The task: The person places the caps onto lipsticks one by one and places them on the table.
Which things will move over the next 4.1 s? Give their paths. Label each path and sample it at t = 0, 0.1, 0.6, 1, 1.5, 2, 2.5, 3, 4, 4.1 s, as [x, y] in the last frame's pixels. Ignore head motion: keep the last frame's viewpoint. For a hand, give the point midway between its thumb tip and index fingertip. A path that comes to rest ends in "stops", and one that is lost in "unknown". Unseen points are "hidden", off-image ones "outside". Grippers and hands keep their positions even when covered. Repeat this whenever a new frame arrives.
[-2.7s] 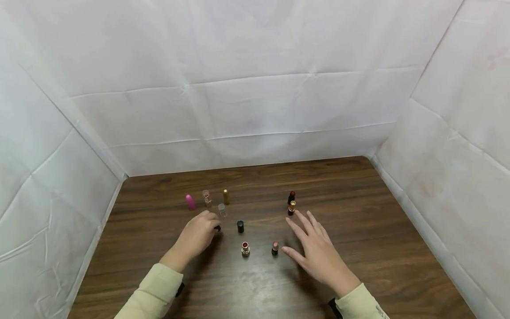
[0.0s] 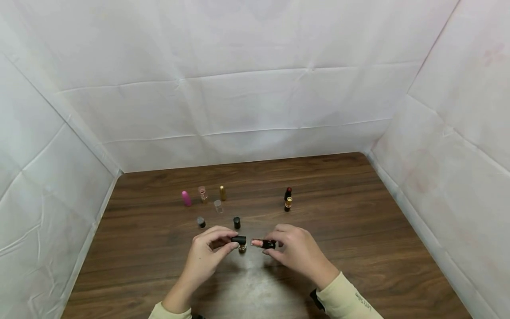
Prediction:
black lipstick cap: [238, 240] [238, 240] [240, 242] [238, 242] [240, 243] [241, 245] [243, 245] [245, 244] [230, 188] [233, 187]
pink lipstick with black base: [265, 244] [264, 244] [261, 245] [261, 244] [260, 246] [259, 247] [258, 246] [260, 246] [235, 195] [235, 194]
left hand: [241, 237] [242, 237] [243, 239] [241, 238] [242, 239] [244, 242] [247, 243] [249, 243] [238, 187] [240, 187]

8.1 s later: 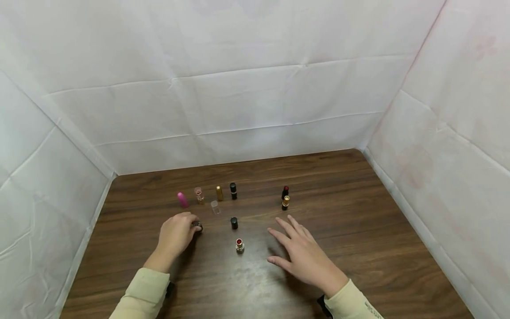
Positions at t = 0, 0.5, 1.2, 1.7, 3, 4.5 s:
right hand: [270, 240] [270, 241] [274, 240] [280, 234] [295, 217] [295, 199]

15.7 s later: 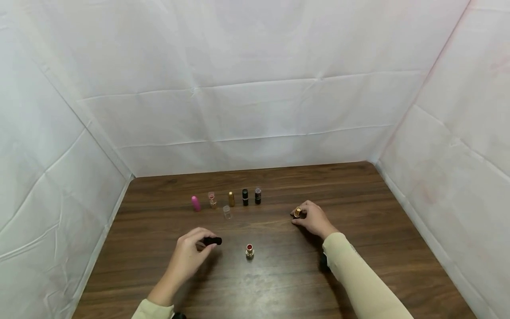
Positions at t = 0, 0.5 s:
black lipstick cap: [212, 241] [219, 229]
left hand: [220, 239] [225, 226]

